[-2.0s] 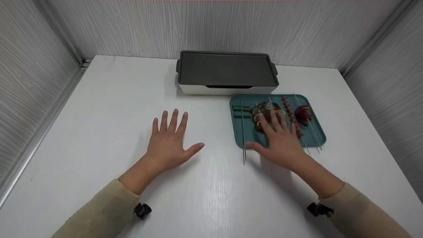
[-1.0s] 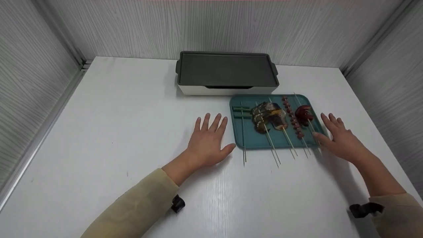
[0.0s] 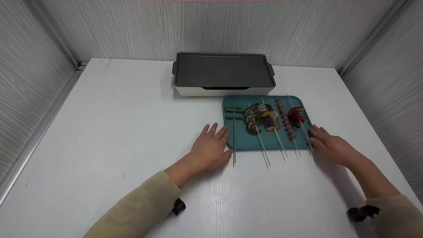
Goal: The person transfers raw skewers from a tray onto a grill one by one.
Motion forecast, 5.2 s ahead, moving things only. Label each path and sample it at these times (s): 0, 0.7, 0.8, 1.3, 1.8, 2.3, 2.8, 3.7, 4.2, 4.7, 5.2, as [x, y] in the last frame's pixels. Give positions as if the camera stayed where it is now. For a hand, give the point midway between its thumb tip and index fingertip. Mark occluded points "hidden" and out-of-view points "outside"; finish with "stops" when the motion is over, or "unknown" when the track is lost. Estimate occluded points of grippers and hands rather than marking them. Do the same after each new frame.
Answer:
teal rectangular tray: [267, 122] [247, 126] [247, 126] [232, 127] stops
red octopus skewer: [297, 116] [297, 116] [297, 116] [297, 116] [297, 116] [297, 116] [297, 116] [275, 127] [275, 127] [277, 125] [285, 103]
left hand: [227, 137] [203, 140] [204, 140] [190, 143] stops
right hand: [307, 131] [287, 139] [287, 139] [273, 140] [273, 140] [277, 137] [277, 143] [273, 146] [276, 148] [283, 151] [289, 134]

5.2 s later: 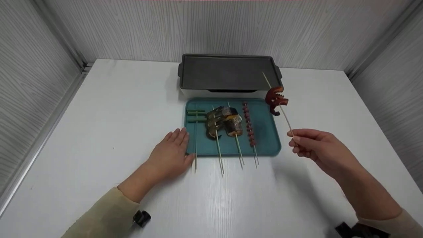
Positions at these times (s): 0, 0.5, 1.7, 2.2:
red octopus skewer: [276, 99] [277, 78] [271, 73] [270, 72]
right hand: [285, 133] [283, 106] [272, 91] [273, 90]

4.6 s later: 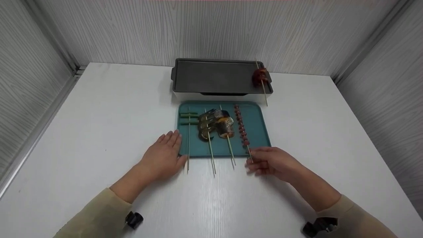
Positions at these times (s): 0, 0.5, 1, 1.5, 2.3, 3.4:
thin red meat skewer: [241, 127] [242, 125] [245, 122] [247, 120] [249, 87] [246, 70]
right hand: [247, 150] [248, 151] [250, 149] [255, 148] [255, 116] [248, 91]

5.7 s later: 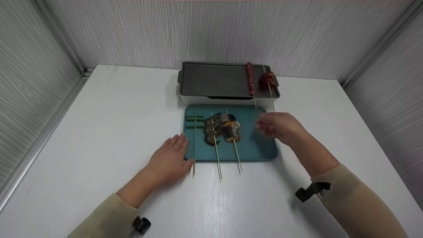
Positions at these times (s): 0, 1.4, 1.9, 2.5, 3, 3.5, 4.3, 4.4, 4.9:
fish chunk skewer: [231, 128] [231, 128] [231, 128] [231, 127] [232, 126] [234, 127] [236, 122] [237, 120] [238, 107]

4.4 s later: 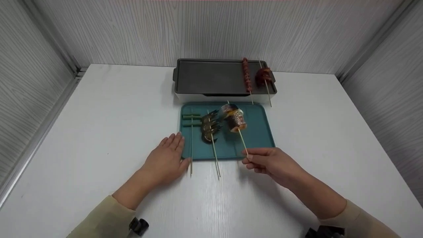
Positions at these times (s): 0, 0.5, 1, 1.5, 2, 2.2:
fish chunk skewer: [234, 118] [235, 104] [236, 85] [235, 75] stops
right hand: [242, 152] [244, 139] [240, 118] [236, 103] [234, 99] [233, 98]

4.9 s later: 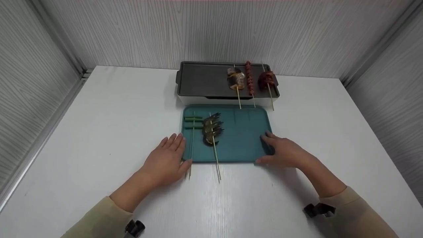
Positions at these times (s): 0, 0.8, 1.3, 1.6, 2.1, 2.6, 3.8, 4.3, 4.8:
green vegetable skewer: [194, 124] [194, 124] [193, 123] [194, 122] [199, 109] [194, 77] stops

